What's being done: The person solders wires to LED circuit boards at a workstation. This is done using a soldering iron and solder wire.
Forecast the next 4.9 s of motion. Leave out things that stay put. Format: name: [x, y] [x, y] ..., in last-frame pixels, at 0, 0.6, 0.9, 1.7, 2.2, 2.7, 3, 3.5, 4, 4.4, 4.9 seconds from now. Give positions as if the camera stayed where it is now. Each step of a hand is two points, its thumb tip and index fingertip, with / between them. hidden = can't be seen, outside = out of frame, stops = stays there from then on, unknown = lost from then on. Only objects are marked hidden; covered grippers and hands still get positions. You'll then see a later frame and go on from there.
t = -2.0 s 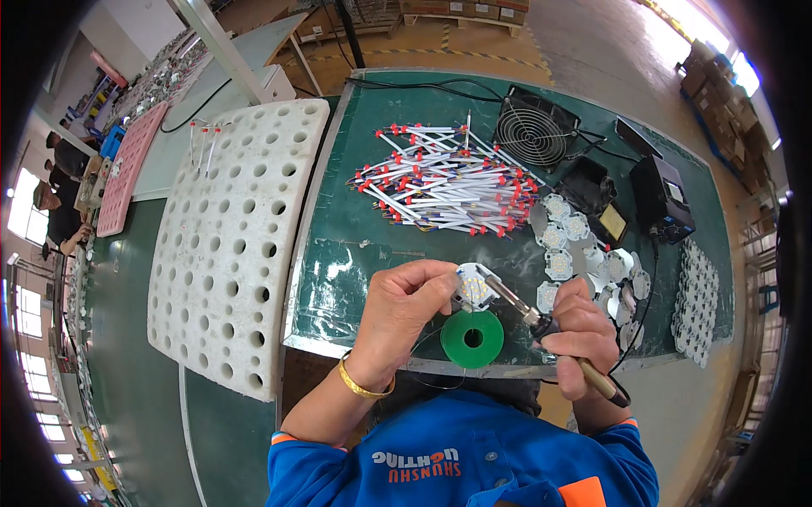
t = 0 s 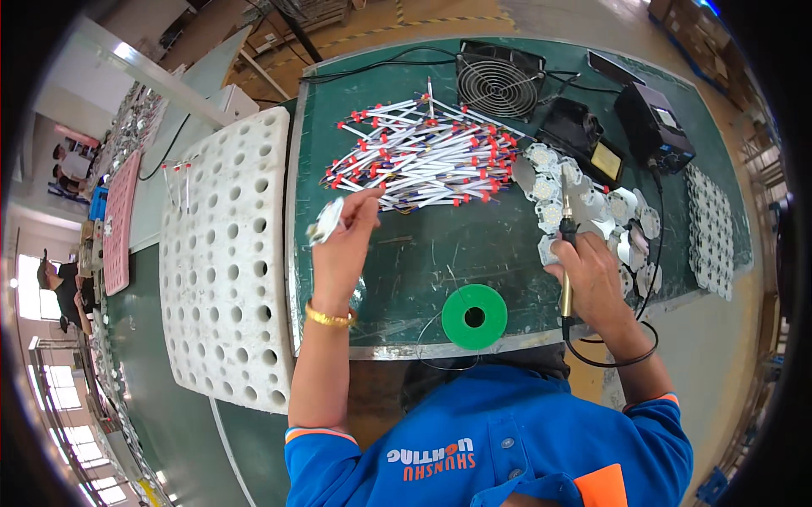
soldering iron: [568, 232] [563, 217] [552, 221] [543, 206] [522, 206] [493, 177] [491, 180] [479, 211] [504, 201] [490, 205] [493, 173]
LED board with attached white wire: [327, 221] [295, 177] [317, 166] [288, 183] [295, 200] [385, 228] [390, 230] [396, 227] [408, 230] [396, 229] [399, 226]
white LED board: [549, 251] [547, 259] [545, 262] [523, 239] [489, 230] [466, 214] [465, 220] [455, 241] [473, 234] [462, 241] [471, 218]
white wire with red grommet: hidden hidden hidden [335, 205] [356, 243] [424, 265] [426, 263] [433, 266] [439, 270] [425, 287] [439, 247]
left hand: [364, 199]/[375, 192] [334, 180]/[318, 176] [353, 175]/[326, 173] [319, 183]/[315, 176] [327, 200]/[331, 181] [427, 244]/[439, 234] [434, 247]/[445, 242] [437, 244]/[447, 239] [456, 255]/[460, 243] [439, 248]/[445, 233] [451, 246]/[454, 235]
right hand: [551, 270]/[561, 251] [553, 274]/[557, 245] [555, 269]/[552, 249] [533, 244]/[540, 235] [503, 226]/[517, 215] [474, 216]/[492, 200] [475, 221]/[491, 208] [467, 243]/[477, 238] [482, 233]/[497, 232] [474, 238]/[488, 235] [485, 214]/[493, 204]

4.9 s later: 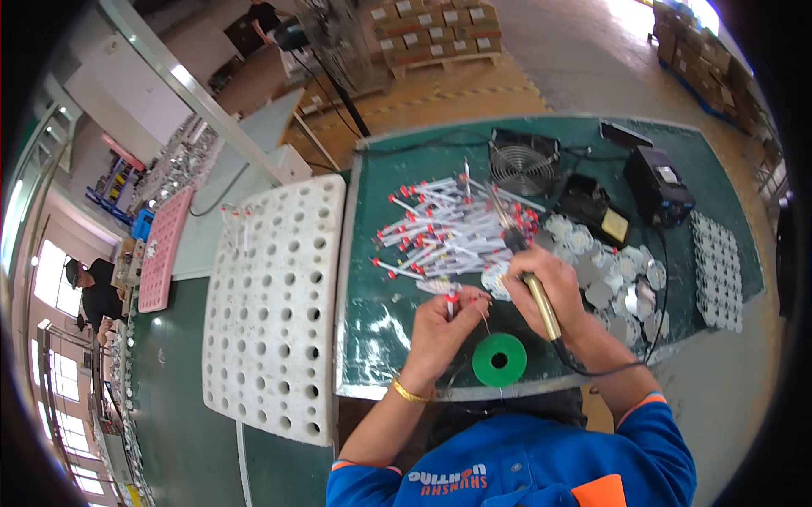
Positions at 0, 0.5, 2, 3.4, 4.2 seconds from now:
soldering iron: [516, 243] [505, 249] [565, 313] [543, 364] [506, 279]
LED board with attached white wire: [440, 286] [439, 286] [418, 299] [422, 303] [426, 289]
white LED board: [499, 280] [492, 287] [474, 289] [476, 293] [491, 305]
left hand: [482, 304]/[484, 295] [484, 305]/[480, 298] [465, 311]/[460, 328] [468, 318]/[464, 327] [475, 308]/[470, 297]
right hand: [510, 276]/[516, 268] [505, 286]/[506, 274] [560, 362]/[561, 326] [546, 377]/[538, 379] [503, 305]/[505, 294]

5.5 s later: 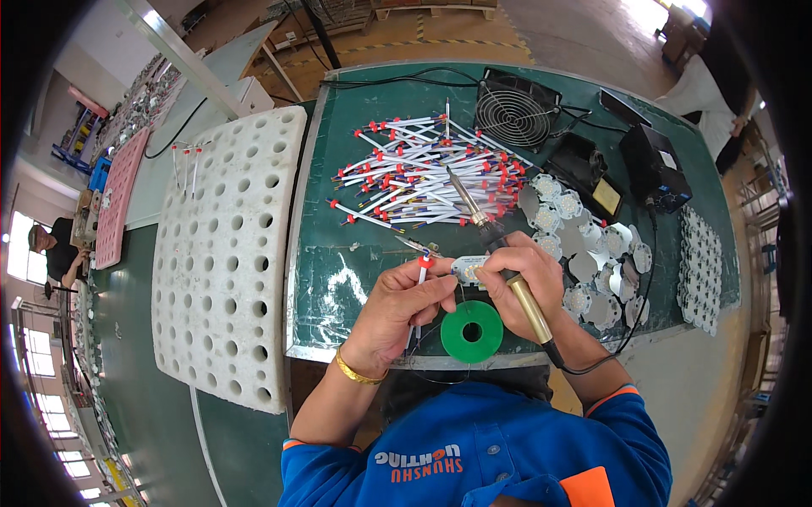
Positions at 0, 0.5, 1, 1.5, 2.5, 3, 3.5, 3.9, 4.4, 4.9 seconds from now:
soldering iron: [495, 241] [493, 243] [499, 243] [555, 273] [537, 333] [523, 327] [520, 255] [500, 242] [486, 241] [531, 235]
LED board with attached white wire: [419, 247] [422, 247] [422, 247] [416, 248] [422, 252] [418, 250] [430, 253] [421, 247] [444, 248] [258, 179]
white LED board: [471, 269] [469, 271] [474, 273] [476, 283] [480, 288] [473, 278] [481, 282] [480, 276] [474, 282] [295, 178]
white wire with red grommet: [421, 322] [420, 322] [421, 327] [440, 297] [449, 291] [439, 285] [426, 333] [450, 287] [438, 306] [296, 185]
left hand: [444, 276]/[453, 269] [446, 280]/[456, 273] [451, 278]/[458, 272] [447, 291]/[455, 280] [449, 297]/[458, 278] [445, 286]/[451, 273] [450, 278]/[457, 278] [460, 289]/[459, 272] [459, 273]/[466, 284] [295, 197]/[294, 192]
right hand: [485, 269]/[492, 264] [484, 273]/[491, 266] [483, 272]/[495, 266] [538, 342]/[544, 295] [547, 353]/[535, 355] [534, 348]/[519, 344] [512, 291]/[515, 270] [494, 267]/[499, 255] [488, 274]/[495, 258] [523, 254]/[526, 244]

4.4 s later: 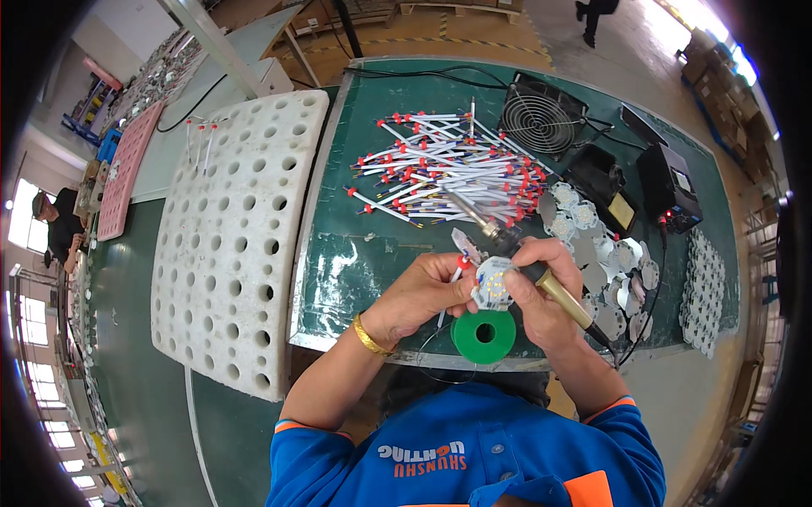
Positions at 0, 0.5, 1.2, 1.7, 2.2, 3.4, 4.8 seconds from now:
soldering iron: [510, 243] [552, 242] [531, 259] [538, 267] [601, 278] [575, 254] [559, 227]
LED board with attached white wire: [467, 247] [284, 158] [235, 107] stops
white LED board: [492, 284] [322, 161] [249, 107] stops
white wire with red grommet: [457, 304] [323, 169] [272, 145] [243, 132] stops
white LED board: hidden hidden hidden hidden [584, 305] [555, 273] [523, 251]
white wire with red grommet: hidden hidden hidden hidden hidden [427, 219] [461, 255]
left hand: [478, 273]/[483, 285] [315, 182]/[313, 176] [237, 125]/[232, 131] [231, 140]/[223, 145] [323, 162]/[321, 145] [442, 220]/[431, 216] [458, 281]/[464, 241]
right hand: [508, 276]/[516, 262] [542, 260]/[546, 250] [522, 281]/[529, 271] [528, 286]/[537, 278] [579, 302]/[589, 287] [558, 283]/[565, 274] [527, 258]/[548, 250]

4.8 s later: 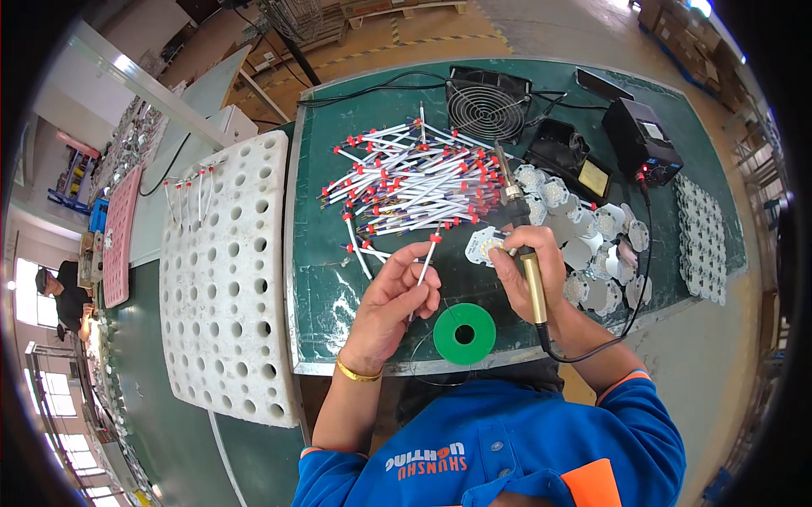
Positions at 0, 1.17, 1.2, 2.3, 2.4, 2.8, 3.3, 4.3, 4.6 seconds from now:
soldering iron: [518, 213] [512, 222] [512, 221] [513, 221] [505, 218] [504, 218] [503, 216] [490, 227] [489, 228]
white LED board: [485, 246] [484, 246] [484, 246] [484, 245] [478, 246] [478, 246] [475, 245] [464, 257] [463, 259]
white wire with red grommet: [426, 262] [450, 284] [450, 284] [443, 281] [437, 283] [420, 270] [439, 278] [450, 281] [454, 280]
left hand: [427, 288]/[428, 247] [463, 282]/[468, 271] [463, 283]/[468, 272] [462, 276]/[456, 265] [465, 278]/[458, 267] [447, 270]/[440, 253] [454, 277]/[454, 272] [460, 281]/[458, 273] [459, 283]/[459, 276]
right hand: [492, 251]/[509, 239] [485, 255]/[509, 239] [485, 254]/[509, 239] [483, 256]/[503, 241] [482, 256]/[500, 239] [480, 260]/[497, 240] [481, 257]/[495, 242] [471, 267]/[483, 251] [472, 270]/[482, 254]

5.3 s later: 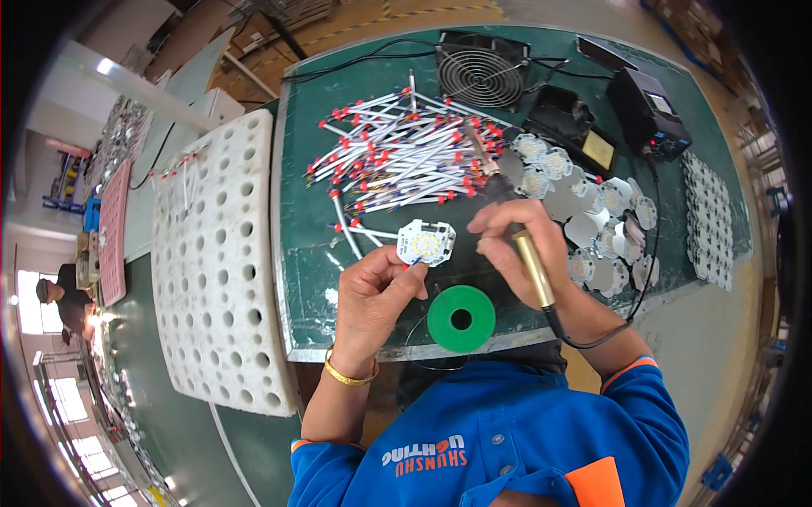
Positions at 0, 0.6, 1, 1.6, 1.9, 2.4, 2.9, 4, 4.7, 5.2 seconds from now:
soldering iron: [501, 193] [538, 322] [525, 335] [521, 336] [521, 335] [528, 339] [536, 312] [489, 229] [491, 239] [547, 278]
white LED board: [425, 243] [426, 252] [427, 255] [427, 259] [427, 259] [427, 253] [436, 252] [460, 257] [463, 267] [456, 285]
white wire with red grommet: [414, 269] [419, 278] [416, 284] [416, 288] [415, 288] [417, 281] [425, 279] [438, 267] [439, 271] [411, 302]
left hand: [422, 268]/[424, 260] [423, 281]/[422, 290] [424, 284]/[426, 288] [425, 286]/[429, 284] [427, 287]/[428, 285] [428, 283]/[429, 281] [434, 281]/[436, 281] [444, 275]/[442, 253] [444, 278]/[443, 263] [431, 291]/[428, 280]
right hand: [480, 243]/[490, 226] [557, 399]/[534, 333] [531, 348]/[522, 357] [532, 350]/[516, 357] [531, 347]/[512, 357] [531, 355]/[516, 362] [530, 332]/[522, 335] [467, 261]/[481, 257] [463, 274]/[487, 270] [520, 336]/[530, 307]

